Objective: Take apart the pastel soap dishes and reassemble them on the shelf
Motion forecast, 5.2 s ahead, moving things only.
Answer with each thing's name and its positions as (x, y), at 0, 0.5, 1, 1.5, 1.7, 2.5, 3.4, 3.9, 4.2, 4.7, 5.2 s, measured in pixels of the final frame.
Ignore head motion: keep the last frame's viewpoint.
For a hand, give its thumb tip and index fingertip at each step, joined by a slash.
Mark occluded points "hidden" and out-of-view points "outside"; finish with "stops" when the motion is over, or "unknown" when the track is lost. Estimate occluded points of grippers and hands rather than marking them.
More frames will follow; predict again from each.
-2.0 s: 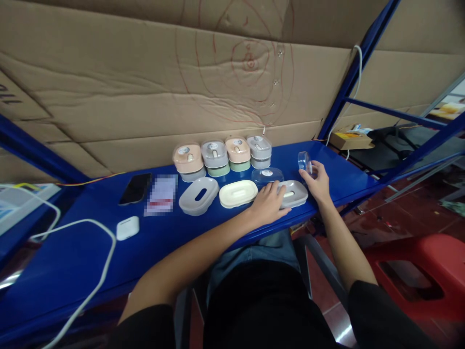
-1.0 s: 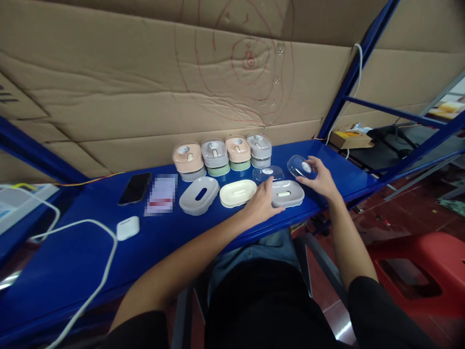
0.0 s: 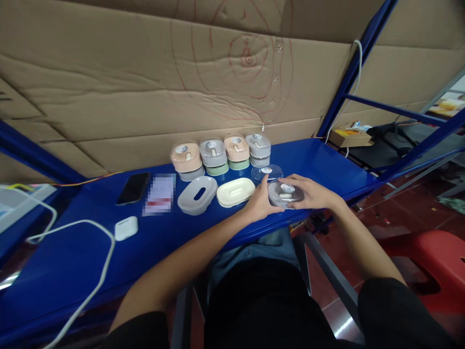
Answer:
clear soap dish lid: (286, 192) (305, 162) (280, 146) stops
gray soap dish tray: (286, 197) (305, 167) (280, 152) stops
clear soap dish lid: (267, 173) (267, 173) (267, 173) (267, 173) (267, 173) (275, 176) (279, 183) (248, 188) (248, 192) (259, 176) (242, 178)
gray soap dish tray: (197, 195) (197, 195) (203, 195) (201, 194) (201, 195) (202, 194) (215, 194) (219, 190) (219, 190) (227, 189) (235, 195)
cream soap dish base: (236, 192) (236, 192) (236, 192) (236, 192) (236, 192) (236, 192) (236, 192) (250, 197) (247, 199) (256, 181) (240, 182)
left hand: (283, 211)/(270, 172) (270, 196)/(273, 186) (208, 176)/(206, 178) (206, 181)/(194, 174) (209, 184)/(194, 174) (208, 188)/(197, 183) (224, 205)/(216, 180) (224, 200)/(217, 178) (225, 199)/(218, 180) (233, 204)/(221, 173) (238, 205)/(224, 171)
right hand: (287, 207)/(275, 181) (299, 168)/(310, 156) (275, 148)/(287, 142) (275, 151)/(288, 142) (275, 147)/(286, 142) (270, 182)/(269, 172) (276, 200)/(275, 175) (260, 207)/(238, 186) (258, 210)/(238, 187) (260, 196)/(253, 169) (245, 195)/(239, 166)

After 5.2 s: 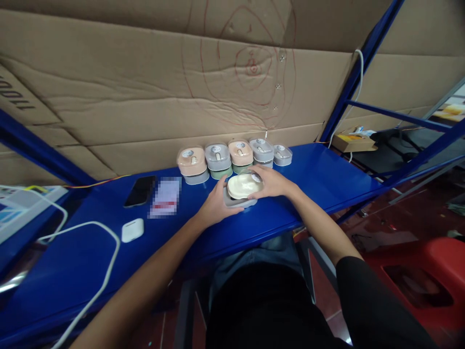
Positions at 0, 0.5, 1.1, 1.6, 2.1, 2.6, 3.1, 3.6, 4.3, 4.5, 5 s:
clear soap dish lid: (247, 182) (254, 188) (272, 160) (257, 181) (252, 189) (252, 191) (250, 192) (250, 194) (252, 195) (254, 197) (293, 183)
gray soap dish tray: (238, 199) (228, 182) (255, 189) (255, 192) (252, 194) (251, 195) (250, 196) (250, 198) (252, 199) (254, 201) (292, 188)
cream soap dish base: (243, 186) (251, 193) (257, 201) (257, 201) hidden hidden hidden hidden hidden hidden hidden
left hand: (241, 208)/(227, 175) (230, 190)/(214, 171) (256, 202)/(246, 175) (257, 204)/(247, 176) (256, 209)/(243, 173) (255, 207)/(243, 175) (254, 207)/(244, 176) (252, 210)/(246, 179) (251, 212)/(248, 186) (252, 213)/(248, 189) (254, 214)/(250, 197)
right hand: (248, 199)/(242, 170) (256, 205)/(250, 180) (267, 165)/(269, 155) (257, 196)/(251, 168) (246, 208)/(240, 183) (244, 206)/(242, 182) (246, 201)/(242, 183) (248, 210)/(240, 184) (251, 209)/(245, 185) (255, 215)/(246, 187) (291, 196)/(291, 174)

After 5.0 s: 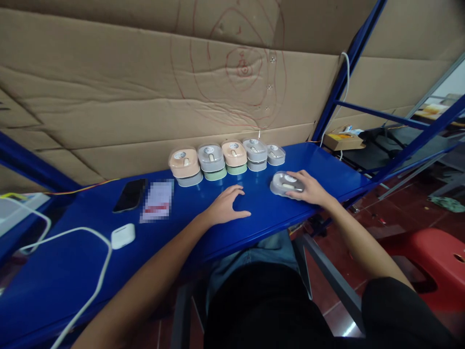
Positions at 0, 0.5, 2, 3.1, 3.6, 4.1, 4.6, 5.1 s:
clear soap dish lid: (287, 182) (299, 152) (287, 149) stops
gray soap dish tray: (286, 187) (299, 157) (288, 154) stops
clear soap dish lid: (254, 146) (254, 146) (254, 148) (238, 183) (245, 187) (262, 168) (263, 175) (264, 176)
gray soap dish tray: (255, 153) (255, 153) (255, 154) (239, 190) (246, 196) (245, 192) (227, 181) (219, 182)
cream soap dish base: hidden hidden hidden (239, 199) (248, 205) (245, 199) stops
left hand: (250, 214)/(245, 197) (251, 214)/(246, 197) (252, 214)/(247, 197) (238, 188)/(226, 171) (246, 208)/(236, 175) (244, 202)/(244, 195) (227, 188)/(223, 188) (220, 196)/(214, 192)
right hand: (286, 194)/(285, 173) (297, 149)/(304, 149) (259, 152)/(266, 138) (253, 198)/(238, 175) (250, 202)/(237, 180) (265, 182)/(260, 168) (267, 189)/(258, 169) (267, 191)/(258, 170)

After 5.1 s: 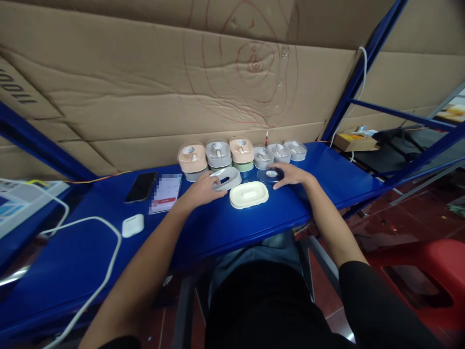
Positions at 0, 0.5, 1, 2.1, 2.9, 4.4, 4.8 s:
clear soap dish lid: (270, 174) (270, 175) (271, 173) (253, 188) (248, 192) (252, 195) (297, 134)
gray soap dish tray: (225, 178) (233, 176) (252, 191) (253, 194) (247, 197) (252, 200) (297, 138)
left hand: (225, 193)/(220, 188) (234, 191)/(227, 185) (250, 208)/(250, 189) (253, 210)/(238, 170) (249, 212)/(242, 182) (247, 215)/(245, 187) (250, 207)/(247, 190)
right hand: (273, 190)/(265, 168) (272, 187)/(266, 168) (272, 187)/(266, 168) (255, 203)/(245, 180) (250, 210)/(241, 185) (258, 217)/(246, 186) (288, 143)/(304, 131)

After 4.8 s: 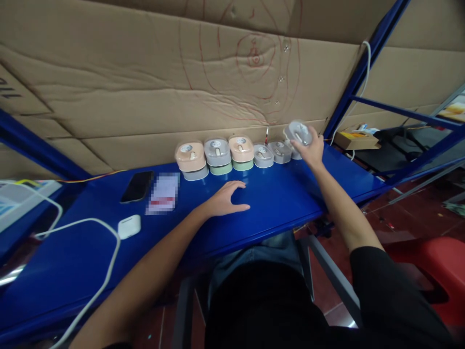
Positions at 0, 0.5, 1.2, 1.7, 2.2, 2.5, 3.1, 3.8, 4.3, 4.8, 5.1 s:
clear soap dish lid: (241, 145) (241, 145) (240, 147) (254, 143) (240, 180) (246, 180) (268, 168) (268, 173) stops
peach soap dish tray: (242, 152) (242, 152) (240, 153) (254, 148) (240, 184) (246, 192) (245, 189) (221, 178) (216, 180) (216, 181) (237, 180)
cream soap dish base: hidden hidden hidden (253, 155) (252, 183) (251, 203) (248, 198) stops
left hand: (249, 207)/(247, 189) (249, 206)/(247, 195) (249, 206)/(247, 195) (237, 179)/(232, 169) (243, 196)/(230, 169) (244, 205)/(234, 170) (244, 196)/(242, 189) (223, 185)/(218, 186) (216, 195)/(207, 192) (219, 193)/(206, 192) (238, 194)/(231, 186)
right hand: (289, 141)/(305, 129) (289, 142)/(308, 132) (246, 167)/(238, 146) (258, 158)/(259, 140) (247, 198)/(235, 173) (250, 192)/(240, 176) (271, 185)/(267, 164) (272, 190)/(267, 168) stops

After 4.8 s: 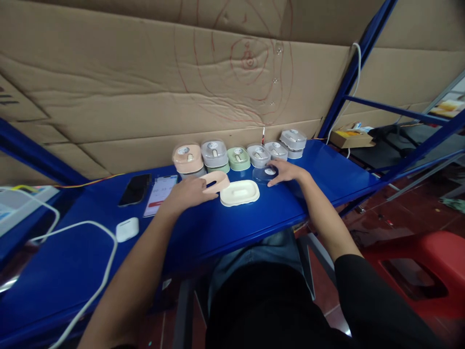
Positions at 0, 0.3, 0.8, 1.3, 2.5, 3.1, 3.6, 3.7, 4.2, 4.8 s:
clear soap dish lid: (265, 174) (265, 173) (266, 174) (262, 166) (244, 185) (243, 176) (276, 134) (275, 138) stops
peach soap dish tray: (214, 182) (235, 180) (244, 188) (249, 190) (244, 191) (243, 181) (275, 139) (274, 143) stops
left hand: (217, 194)/(205, 194) (236, 195)/(229, 187) (243, 204)/(240, 184) (248, 204)/(242, 176) (247, 203)/(236, 179) (241, 190)/(230, 169) (237, 184)/(229, 174) (238, 185)/(231, 176) (238, 187)/(234, 181) (239, 188)/(235, 182)
right hand: (268, 187)/(264, 169) (268, 187)/(265, 169) (268, 187)/(264, 169) (259, 179)/(255, 163) (247, 202)/(237, 175) (250, 190)/(241, 167) (270, 142)/(284, 130) (269, 143)/(283, 133) (269, 146)/(282, 139) (273, 147)/(284, 142)

